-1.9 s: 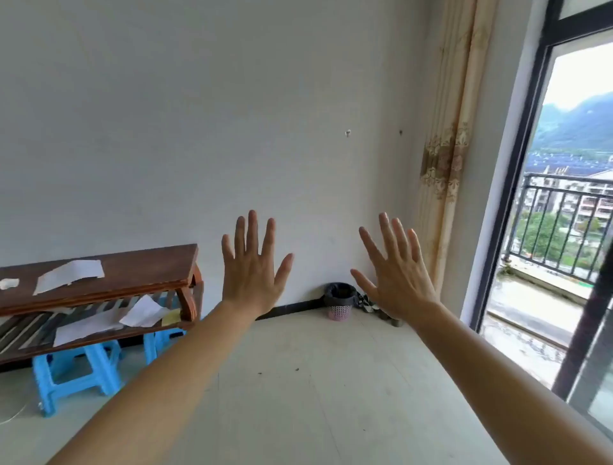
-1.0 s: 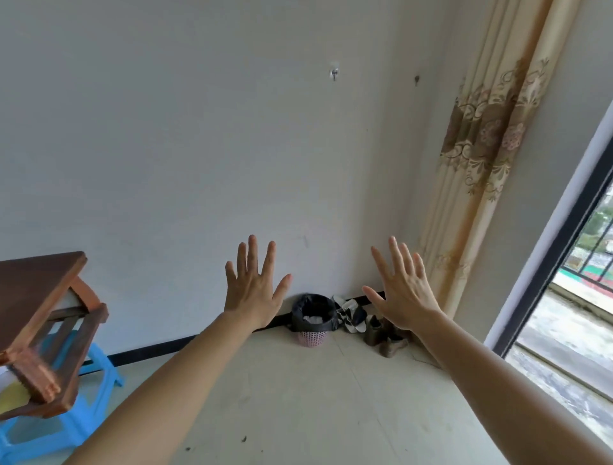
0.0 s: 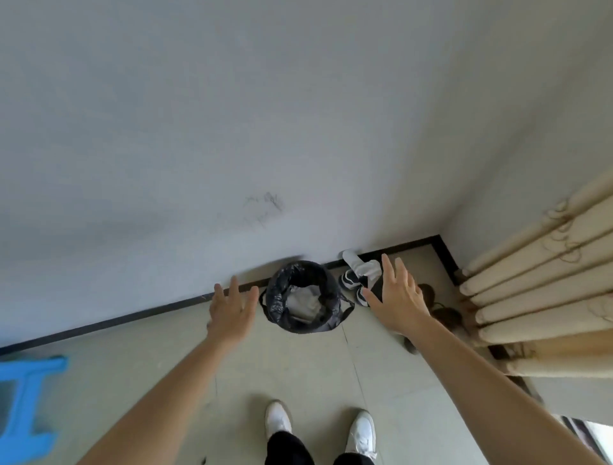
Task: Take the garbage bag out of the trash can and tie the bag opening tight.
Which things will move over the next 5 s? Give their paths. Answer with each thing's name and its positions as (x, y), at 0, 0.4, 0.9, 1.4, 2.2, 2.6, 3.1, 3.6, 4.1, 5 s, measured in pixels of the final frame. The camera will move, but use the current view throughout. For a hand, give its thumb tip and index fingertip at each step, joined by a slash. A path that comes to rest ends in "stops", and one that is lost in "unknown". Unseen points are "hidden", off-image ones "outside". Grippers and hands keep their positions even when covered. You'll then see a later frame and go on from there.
black plastic garbage bag: (304, 297) (304, 297) (302, 295) (301, 300) (294, 289) (252, 302) (179, 367) (195, 384) (201, 381) (222, 366)
left hand: (255, 286)/(233, 274) (263, 301)/(256, 309) (268, 305)/(271, 305) (297, 296)/(298, 296) (246, 291)/(244, 294) (185, 298)/(181, 303) (114, 364)/(115, 369) (166, 399)/(146, 401) (190, 399)/(150, 407) (182, 330)/(187, 337)
right hand: (364, 285)/(387, 253) (347, 299)/(363, 301) (344, 289)/(336, 299) (335, 308)/(337, 311) (332, 252)/(337, 260) (295, 248)/(297, 249) (214, 313)/(223, 310) (225, 366)/(241, 349) (222, 394)/(250, 350) (220, 330)/(222, 331)

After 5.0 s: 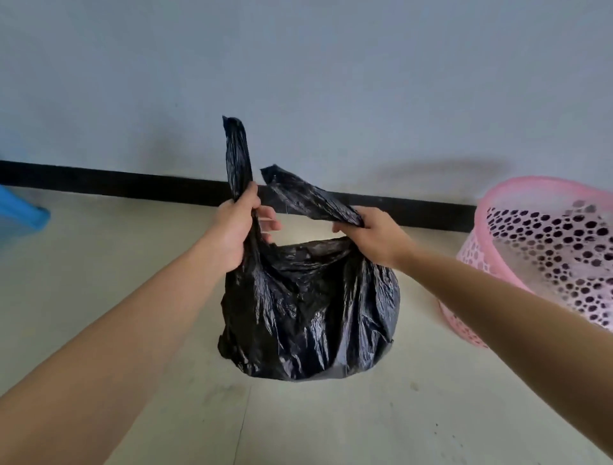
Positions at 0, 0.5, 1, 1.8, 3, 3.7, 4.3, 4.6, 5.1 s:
black plastic garbage bag: (308, 307) (331, 313) (334, 323) (300, 294) (316, 276) (322, 272) (306, 269) (310, 298) (311, 314)
left hand: (258, 183)/(260, 205) (334, 195)/(345, 214) (357, 213)/(349, 246) (301, 213)/(315, 217) (216, 253)/(219, 274) (299, 244)/(298, 255) (287, 220)/(300, 237) (254, 268)/(278, 277) (281, 302)/(278, 312)
right hand: (334, 222)/(335, 229) (334, 248)/(355, 255) (367, 142)/(358, 150) (342, 233)/(340, 236) (411, 211)/(403, 220) (352, 226)/(346, 236) (343, 212)/(332, 228) (358, 257)/(354, 268) (336, 282)/(342, 294)

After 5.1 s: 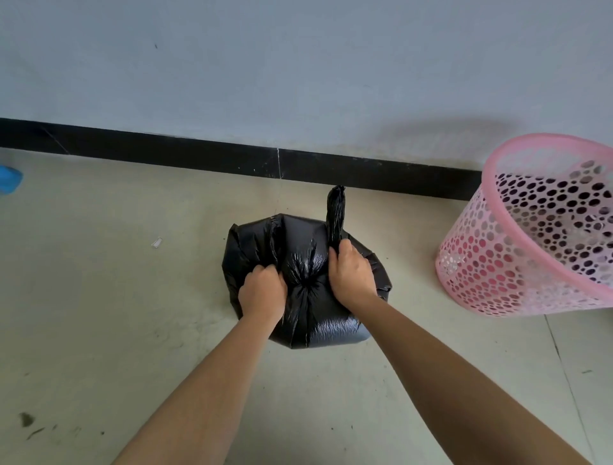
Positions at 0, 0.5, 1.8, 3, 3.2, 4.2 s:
black plastic garbage bag: (306, 280) (320, 262) (315, 294) (319, 311) (323, 302) (324, 287)
left hand: (275, 268)/(272, 278) (265, 199)/(290, 216) (291, 249)/(292, 231) (322, 238)/(324, 253) (310, 227)/(324, 231) (292, 202)/(304, 212)
right hand: (332, 247)/(338, 259) (363, 194)/(361, 211) (329, 234)/(339, 245) (334, 180)/(319, 186) (351, 161)/(339, 176) (355, 172)/(343, 187)

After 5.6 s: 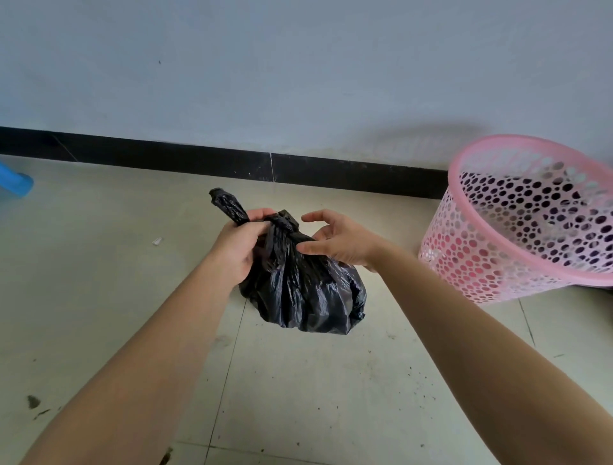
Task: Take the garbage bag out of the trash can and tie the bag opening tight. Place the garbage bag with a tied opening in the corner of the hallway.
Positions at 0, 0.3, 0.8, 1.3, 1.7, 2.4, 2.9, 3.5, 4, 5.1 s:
black plastic garbage bag: (303, 283) (302, 284) (305, 280) (306, 279) (308, 278) outside hidden hidden hidden hidden
left hand: (275, 229)/(279, 215) (288, 215)/(285, 212) (297, 227)/(283, 219) (279, 226)/(276, 212) (275, 246)/(255, 251) outside unknown
right hand: (300, 248)/(303, 221) (301, 256)/(301, 237) (313, 211)/(301, 212) (335, 227)/(334, 221) (337, 260)/(340, 256) outside unknown

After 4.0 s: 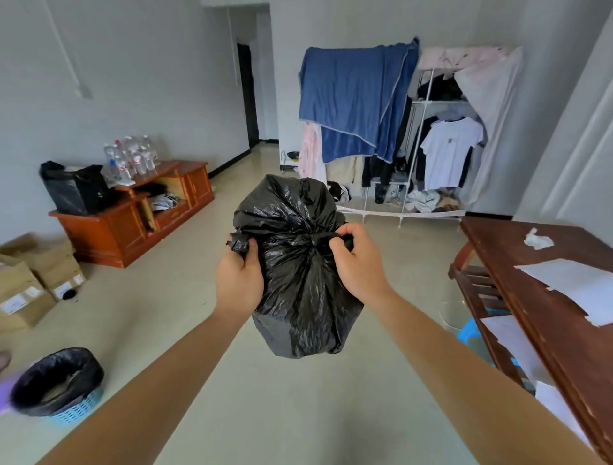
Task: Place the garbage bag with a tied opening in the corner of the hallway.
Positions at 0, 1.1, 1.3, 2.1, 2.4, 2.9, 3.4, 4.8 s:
black plastic garbage bag: (298, 266) (229, 124) (238, 123) (236, 103) (240, 103) (242, 99) (239, 96) (243, 92)
left hand: (250, 236)/(256, 241) (215, 120)/(217, 122) (227, 119)/(229, 120) (228, 101)/(228, 102) (233, 101)/(234, 103) (236, 98)/(236, 99) (234, 97)/(235, 98) (240, 93)/(241, 93)
right hand: (334, 241)/(333, 239) (244, 126)/(244, 124) (251, 125)/(251, 124) (244, 103)/(244, 103) (248, 103)/(248, 102) (248, 99)/(248, 99) (244, 96)/(244, 96) (248, 92)/(249, 92)

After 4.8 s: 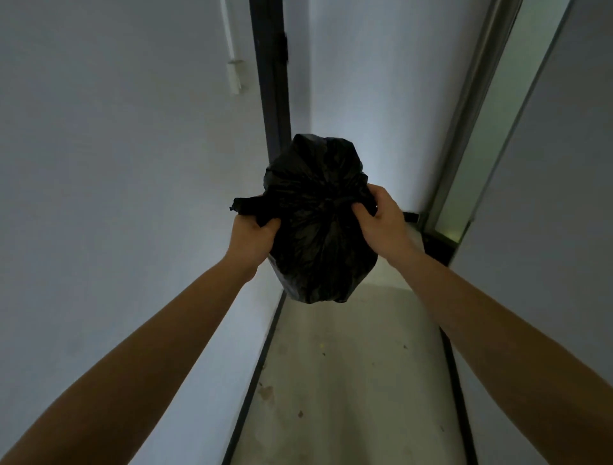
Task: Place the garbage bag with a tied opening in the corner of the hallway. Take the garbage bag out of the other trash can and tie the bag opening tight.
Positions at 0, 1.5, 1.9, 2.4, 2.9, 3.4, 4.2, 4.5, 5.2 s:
black plastic garbage bag: (318, 219) (294, 299) (298, 284) (298, 284) hidden hidden hidden hidden hidden
left hand: (279, 217)/(282, 208) (282, 307)/(285, 308) (290, 264)/(287, 265) (339, 114)/(337, 108) (495, 143)/(514, 122) unknown
right hand: (355, 201)/(357, 188) (306, 301)/(304, 300) (316, 262)/(322, 261) (378, 122)/(387, 114) (567, 182)/outside unknown

